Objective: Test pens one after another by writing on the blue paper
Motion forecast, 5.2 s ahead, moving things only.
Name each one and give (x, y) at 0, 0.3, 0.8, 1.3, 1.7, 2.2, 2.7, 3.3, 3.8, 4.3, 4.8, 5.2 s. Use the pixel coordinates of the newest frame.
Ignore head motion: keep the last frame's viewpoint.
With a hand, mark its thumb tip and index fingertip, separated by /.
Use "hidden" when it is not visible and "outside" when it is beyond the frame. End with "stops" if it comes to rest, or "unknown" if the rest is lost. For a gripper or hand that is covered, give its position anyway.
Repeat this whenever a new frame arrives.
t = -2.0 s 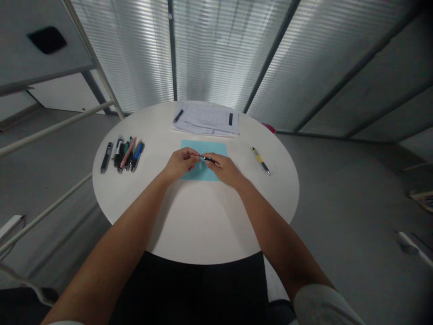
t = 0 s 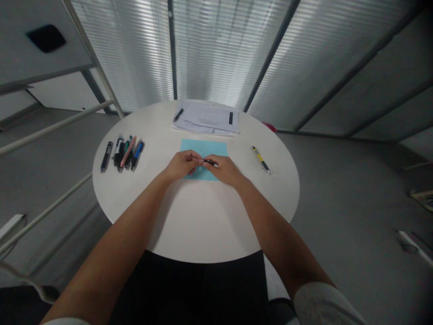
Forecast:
black and white pen: (212, 163) (211, 163) (212, 161) (211, 161) (208, 157) (206, 158) (206, 158) (209, 160) (208, 160) (207, 159) (208, 158) (204, 155)
left hand: (203, 162)/(201, 161) (201, 160)/(201, 160) (202, 160)/(201, 159) (202, 159)/(202, 156) (200, 157)/(201, 151) (200, 157)/(201, 152) (199, 156)/(200, 151) (198, 155)/(199, 150) (199, 155)/(199, 151) (197, 155)/(197, 151) (197, 155)/(197, 151) (196, 151)/(196, 150)

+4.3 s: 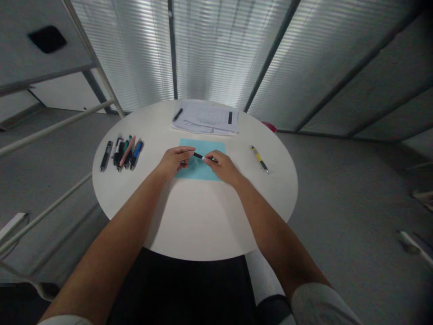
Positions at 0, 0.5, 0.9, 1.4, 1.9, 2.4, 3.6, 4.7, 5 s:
left hand: (194, 154)/(195, 150) (195, 154)/(195, 150) (194, 151)/(193, 149) (194, 151)/(193, 153) (193, 152)/(194, 152) (192, 151)/(194, 151) (184, 149)/(185, 147) stops
right hand: (204, 160)/(205, 162) (206, 160)/(206, 158) (205, 155)/(203, 158) (207, 152)/(206, 155) (207, 152)/(207, 157) (208, 152)/(207, 159) (208, 154)/(208, 159) (211, 152)/(211, 160) (212, 149)/(210, 155)

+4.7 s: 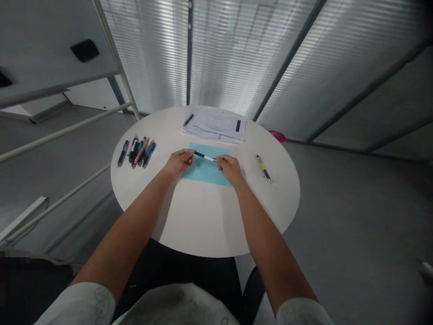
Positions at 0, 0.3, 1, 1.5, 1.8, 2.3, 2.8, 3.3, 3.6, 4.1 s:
black and white pen: (207, 157) (207, 157) (207, 156) (209, 155) (219, 155) (230, 156) (238, 158) (235, 158) (239, 159) (234, 162)
left hand: (195, 152)/(195, 152) (194, 153)/(194, 154) (194, 152)/(194, 152) (195, 154)/(193, 157) (202, 161)/(201, 159) (195, 159)/(198, 154) stops
right hand: (217, 157)/(217, 164) (218, 155)/(216, 160) (222, 159)/(219, 157) (227, 153)/(225, 152) (241, 148)/(227, 150) (248, 147)/(231, 156) (261, 148)/(242, 159) (243, 146)/(227, 155) (222, 158)/(227, 157) (221, 163)/(219, 167)

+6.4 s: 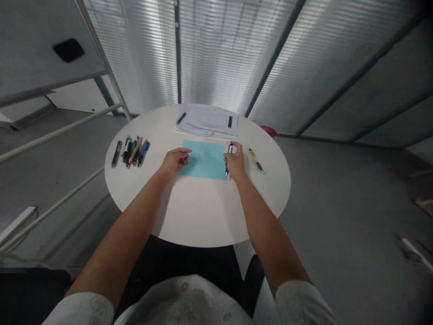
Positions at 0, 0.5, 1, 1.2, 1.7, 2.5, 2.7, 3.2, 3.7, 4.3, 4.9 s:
black and white pen: (229, 159) (229, 158) (237, 153) (240, 152) (244, 150) (242, 153) (243, 154) (242, 153) (246, 151) (247, 157) (247, 157)
left hand: (188, 156)/(191, 152) (188, 156)/(190, 152) (188, 156)/(190, 152) (188, 156)/(191, 152) (188, 156)/(191, 153) (189, 157)/(191, 154) (188, 157)/(190, 153) (182, 154)/(186, 149) (178, 151)/(184, 147) (181, 152)/(187, 152) (159, 163)/(158, 153)

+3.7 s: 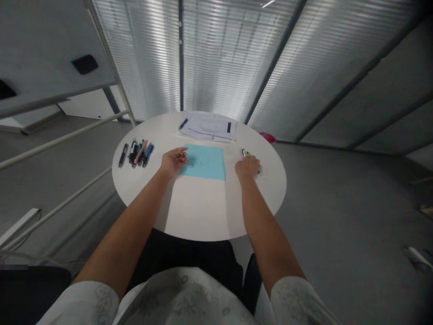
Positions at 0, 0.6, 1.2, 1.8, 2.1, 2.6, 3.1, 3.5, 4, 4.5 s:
pink pen: (141, 152) (141, 152) (141, 152) (141, 152) (137, 152) (137, 153) (137, 154) (138, 154) (144, 150) (194, 156)
left hand: (181, 153)/(186, 149) (183, 154)/(189, 153) (163, 163)/(162, 155) (157, 164)/(147, 153) (152, 162)/(146, 157) (145, 160)/(145, 157) unknown
right hand: (244, 162)/(244, 159) (219, 161)/(213, 159) (207, 167)/(202, 163) (207, 166)/(203, 163) (207, 166)/(203, 163) (208, 166)/(203, 164) (208, 166)/(204, 165) (208, 166)/(204, 165) (210, 166)/(206, 166) (212, 152)/(204, 160)

